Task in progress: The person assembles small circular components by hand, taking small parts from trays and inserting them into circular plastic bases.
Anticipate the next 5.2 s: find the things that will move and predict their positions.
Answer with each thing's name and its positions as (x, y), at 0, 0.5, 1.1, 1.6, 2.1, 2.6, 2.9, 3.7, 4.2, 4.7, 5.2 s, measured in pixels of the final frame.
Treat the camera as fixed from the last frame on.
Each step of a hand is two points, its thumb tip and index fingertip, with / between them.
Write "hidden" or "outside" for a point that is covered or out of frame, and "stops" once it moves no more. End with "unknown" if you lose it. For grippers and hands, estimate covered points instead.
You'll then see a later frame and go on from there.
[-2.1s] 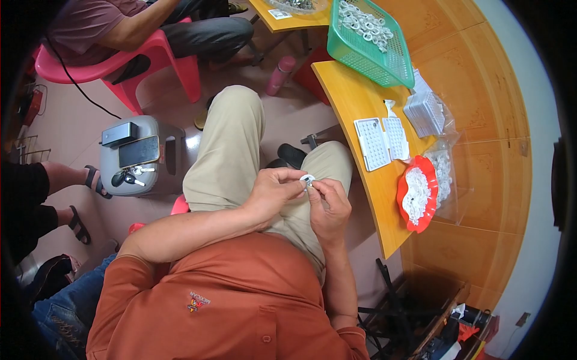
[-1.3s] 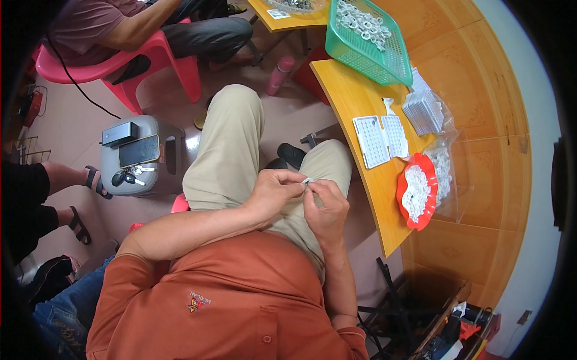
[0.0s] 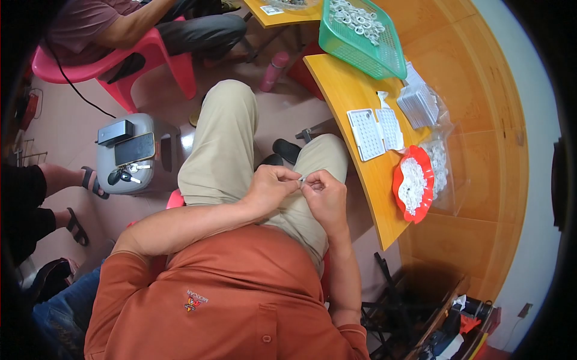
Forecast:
right hand: (306, 184)/(309, 180) (307, 186)/(308, 183) (311, 186)/(312, 182) (313, 189)/(313, 182) (313, 190)/(314, 183) (312, 190)/(313, 184) (312, 191)/(313, 185) (309, 191)/(310, 184) (358, 155)/(358, 152) (373, 116)/(372, 111) (372, 116)/(371, 114)

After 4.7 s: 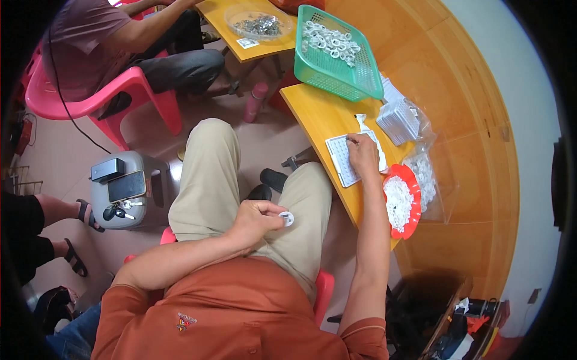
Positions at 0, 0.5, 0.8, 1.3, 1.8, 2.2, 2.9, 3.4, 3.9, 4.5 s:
white circular plastic base: (286, 219) (285, 219) (285, 217) (285, 217) (285, 216) (283, 213) (282, 209) stops
small silver button cell: hidden hidden hidden hidden hidden (299, 203) (284, 213) stops
right hand: (351, 141)/(351, 136) (350, 142)/(350, 140) (350, 144)/(351, 143) (352, 155)/(349, 151) (352, 157)/(352, 153) (301, 205)/(301, 200) (286, 219)/(285, 212) stops

